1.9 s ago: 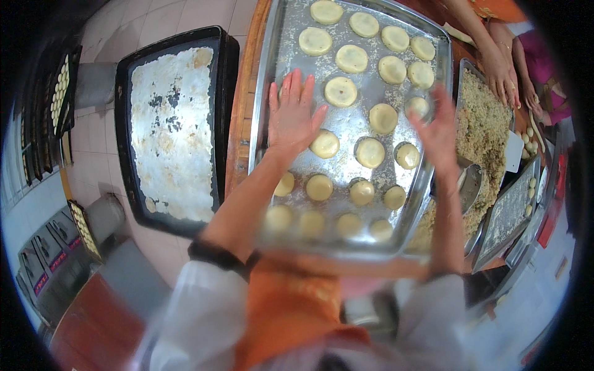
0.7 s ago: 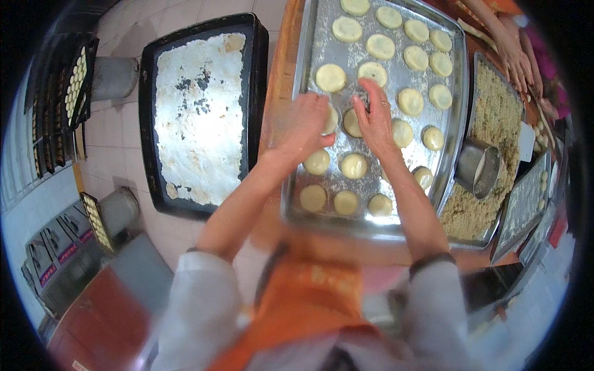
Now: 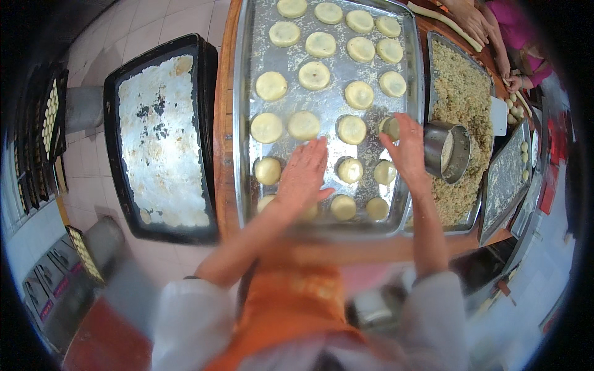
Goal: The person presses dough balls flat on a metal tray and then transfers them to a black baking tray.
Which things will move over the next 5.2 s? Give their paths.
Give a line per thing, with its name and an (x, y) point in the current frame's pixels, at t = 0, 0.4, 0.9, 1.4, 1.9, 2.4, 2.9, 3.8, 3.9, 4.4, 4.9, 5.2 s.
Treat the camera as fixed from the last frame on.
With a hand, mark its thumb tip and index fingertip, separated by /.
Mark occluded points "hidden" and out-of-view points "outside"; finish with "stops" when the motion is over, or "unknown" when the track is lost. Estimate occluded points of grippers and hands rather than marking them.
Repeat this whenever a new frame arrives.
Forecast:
metal ring mold: hidden hidden hidden hidden hidden hidden hidden (266, 208) (268, 209) (270, 208) (269, 211) (283, 210)
metal ring mold: (394, 128) (389, 131) (388, 129) (388, 128) (385, 172) hidden hidden (353, 205) (347, 204) (340, 204) (341, 204) (352, 168)
left hand: (330, 189)/(324, 146) (341, 189)/(338, 144) (336, 188)/(339, 150) (292, 192)/(285, 157) (296, 164)/(286, 134) (303, 162)/(300, 129) (295, 134)/(287, 107) (270, 213)/(262, 188) (272, 216)/(264, 190) (279, 214)/(272, 187) (279, 215)/(274, 187) (291, 220)/(283, 192)
right hand: (384, 133)/(396, 112) (385, 105)/(399, 86) (367, 90)/(383, 71) (379, 137)/(386, 112) (379, 179)/(391, 153) (374, 136)/(392, 117) (367, 132)/(386, 113) (351, 218)/(358, 190) (345, 216)/(350, 190) (339, 217)/(340, 190) (339, 218)/(340, 191) (345, 183)/(351, 155)

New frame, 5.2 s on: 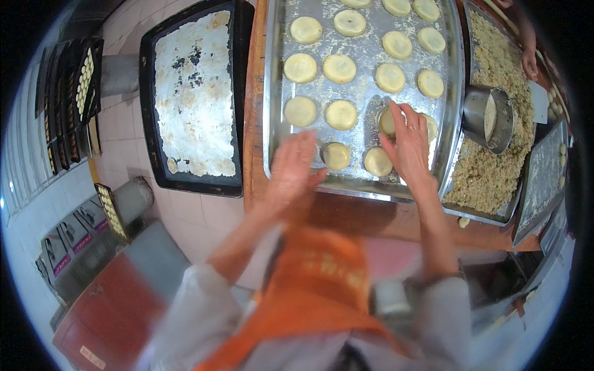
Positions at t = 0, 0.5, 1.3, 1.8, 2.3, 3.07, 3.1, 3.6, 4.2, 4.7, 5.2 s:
metal ring mold: (314, 156) (323, 157) (337, 158) (352, 171) (348, 206) stops
metal ring mold: (392, 121) hidden hidden (394, 120) (413, 167) (425, 181) (426, 181) (433, 190) (398, 216) (391, 204) (391, 204)
round dough piece: (299, 155) (300, 153) (300, 153) (300, 153) (300, 153) (300, 153) (300, 153) (300, 153) (303, 161) (270, 194) (165, 165)
round dough piece: (378, 161) (378, 161) (378, 161) (378, 161) (378, 161) (378, 161) (378, 161) (378, 161) (378, 161) (380, 156) (309, 157)
left hand: (321, 170)/(316, 136) (377, 160)/(377, 127) (348, 166)/(344, 141) (354, 193)/(351, 157) (349, 219)/(360, 195) (354, 215)/(363, 190) (355, 215)/(364, 190) (331, 193)/(333, 173) (307, 166)/(301, 147) (279, 191)/(275, 175) (180, 169)/(171, 160)
right hand: (383, 138)/(391, 105) (400, 116)/(416, 92) (358, 87)/(366, 62) (382, 127)/(396, 100) (405, 169)/(420, 148) (404, 129)/(428, 111) (408, 131)/(434, 114) (423, 185)/(437, 169) (385, 223)/(392, 221) (388, 164)/(386, 136) (319, 160)/(329, 141)

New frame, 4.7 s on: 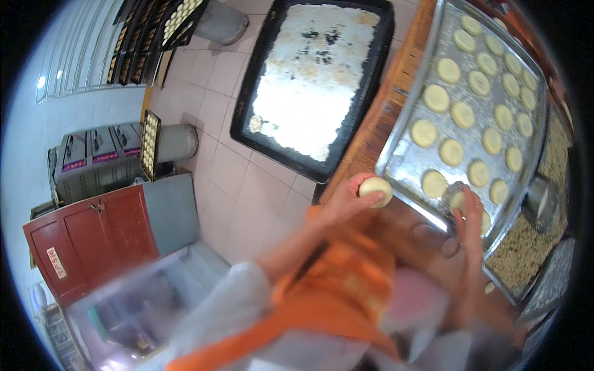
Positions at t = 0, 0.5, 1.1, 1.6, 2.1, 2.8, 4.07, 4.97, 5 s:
round dough piece: (375, 192) (252, 123) (258, 127) (255, 126) stops
round dough piece: (434, 185) (434, 185) (434, 185) (434, 185) (433, 179) (307, 144) (291, 139) stops
round dough piece: (459, 201) (419, 175) (273, 133) stops
round dough piece: (484, 223) (484, 223) (484, 223) (484, 223) (477, 223) (339, 166) hidden (314, 151) (314, 151)
round dough piece: (424, 134) (424, 134) (424, 134) (424, 134) (424, 134) (424, 134) (421, 126) (272, 100) (269, 97)
round dough piece: (452, 153) (452, 153) (452, 153) (452, 153) (452, 153) (452, 153) (447, 154) (304, 111) (297, 106)
left hand: (379, 194)/(377, 179) (262, 134)/(257, 121) (267, 136)/(266, 118) (263, 133)/(265, 117) (430, 195)/(444, 193) (308, 151)/(310, 136) (417, 143)/(431, 138) (275, 107)/(276, 98) (272, 105)/(272, 95)
right hand: (458, 211)/(467, 187) (421, 181)/(434, 169) (277, 146)/(278, 126) (406, 181)/(424, 165) (476, 233)/(487, 211) (338, 172)/(347, 158) (446, 166)/(451, 140) (306, 122)/(312, 108) (300, 117)/(304, 104)

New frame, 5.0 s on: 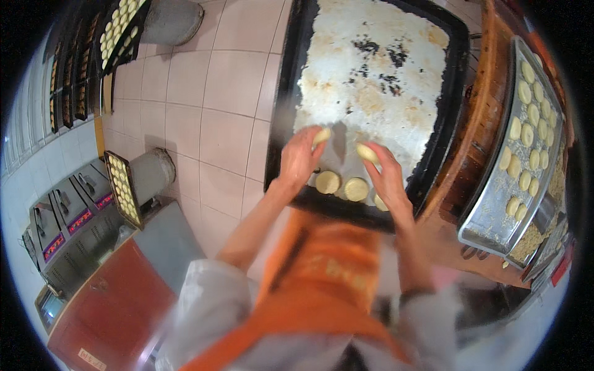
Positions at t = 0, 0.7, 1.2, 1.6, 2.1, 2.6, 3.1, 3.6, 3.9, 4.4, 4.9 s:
round dough piece: (321, 136) (309, 142) (306, 141) stops
round dough piece: (368, 153) (336, 148) stops
round dough piece: (513, 206) (513, 206) (506, 211) (500, 215) (485, 230) (397, 170) (392, 168) (406, 168) stops
round dough piece: (521, 212) (521, 212) (521, 212) (521, 212) (521, 212) (521, 212) (521, 212) (518, 212) (510, 216) (507, 223) (362, 106)
round dough piece: (505, 158) (505, 158) (505, 158) (501, 151) (480, 205) (373, 159) (371, 159) (372, 170) stops
round dough piece: (514, 166) (514, 166) (514, 166) (514, 166) (514, 166) (514, 166) (514, 166) (514, 166) (512, 159) (496, 200) (308, 93)
left hand: (324, 147)/(322, 132) (314, 151)/(314, 129) (404, 141)/(414, 122) (496, 157)/(498, 153) (470, 207)/(475, 187) (361, 176)/(368, 161) (368, 173)/(381, 151) (452, 154)/(468, 144) (506, 164)/(512, 163) (490, 200)/(493, 189) (307, 111)/(312, 94)
right hand: (367, 164)/(371, 145) (326, 160)/(337, 135) (507, 203)/(517, 192) (500, 218)/(507, 207) (484, 234)/(489, 218) (392, 186)/(398, 168) (383, 178)/(395, 153) (516, 211)/(522, 202) (510, 222)/(514, 211) (505, 225)/(508, 214) (362, 120)/(363, 104)

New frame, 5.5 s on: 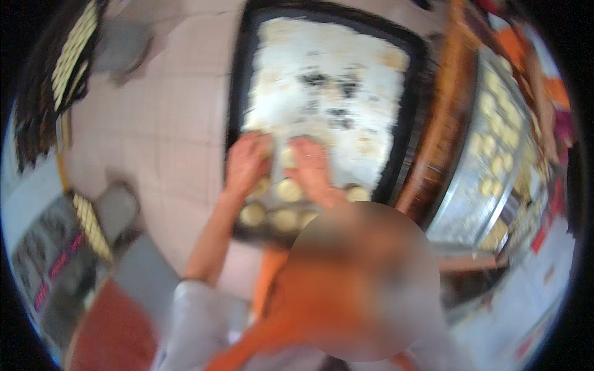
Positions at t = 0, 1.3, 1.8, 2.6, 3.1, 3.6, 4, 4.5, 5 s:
round dough piece: (486, 187) (477, 200) (380, 161) (355, 164) stops
round dough piece: (497, 188) (497, 188) (497, 188) (497, 188) (492, 188) (486, 209) (474, 224) (458, 196) (310, 108)
round dough piece: (476, 145) (471, 181) (338, 150) (329, 158) (333, 159) (338, 160) stops
round dough piece with dark speck: (489, 146) (489, 146) (489, 146) (489, 146) (489, 146) (489, 144) (478, 137) (428, 147) (269, 98)
left hand: (263, 159)/(267, 136) (465, 188)/(469, 178) (337, 167)/(342, 152) (317, 169)/(328, 141) (483, 145)/(492, 140) (490, 151)/(493, 147) (491, 152)/(491, 143) (430, 149)/(423, 131) (273, 122)/(272, 104)
right hand: (289, 172)/(292, 142) (474, 203)/(479, 197) (376, 177)/(384, 162) (448, 189)/(465, 172) (492, 192)/(496, 181) (484, 211)/(488, 203) (472, 227)/(479, 215) (457, 202)/(460, 185) (316, 129)/(316, 106)

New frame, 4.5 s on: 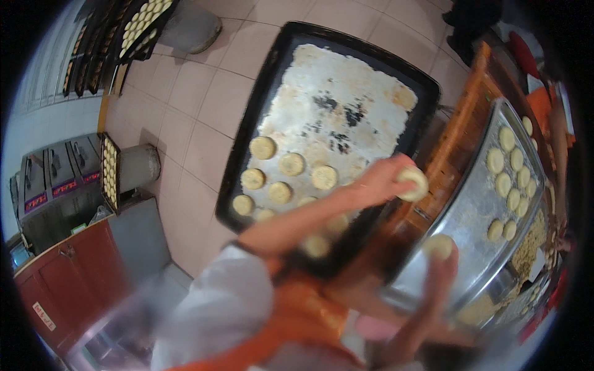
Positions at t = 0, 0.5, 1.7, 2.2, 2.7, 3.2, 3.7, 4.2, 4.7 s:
round dough piece: (438, 248) (317, 126) (309, 129) stops
round dough piece with dark speck: (412, 185) (287, 108) (282, 115) stops
round dough piece: (496, 229) (496, 229) (491, 232) (482, 252) (440, 232) (376, 156) (372, 162) stops
round dough piece: (496, 160) (496, 160) (496, 160) (487, 161) (403, 162) (348, 149) stops
left hand: (413, 187)/(412, 169) (285, 130)/(287, 113) (414, 135)/(433, 124) (485, 159)/(489, 151) (398, 170)/(401, 154) (347, 164)/(353, 141) (335, 184)/(340, 161) (313, 188)/(330, 172) (457, 172)/(473, 163)
right hand: (434, 254)/(444, 238) (318, 146)/(323, 126) (488, 241)/(495, 223) (476, 256)/(482, 250) (434, 240)/(445, 222) (374, 172)/(381, 151) (356, 190)/(364, 175) (366, 210)/(372, 193) (504, 235)/(511, 219)

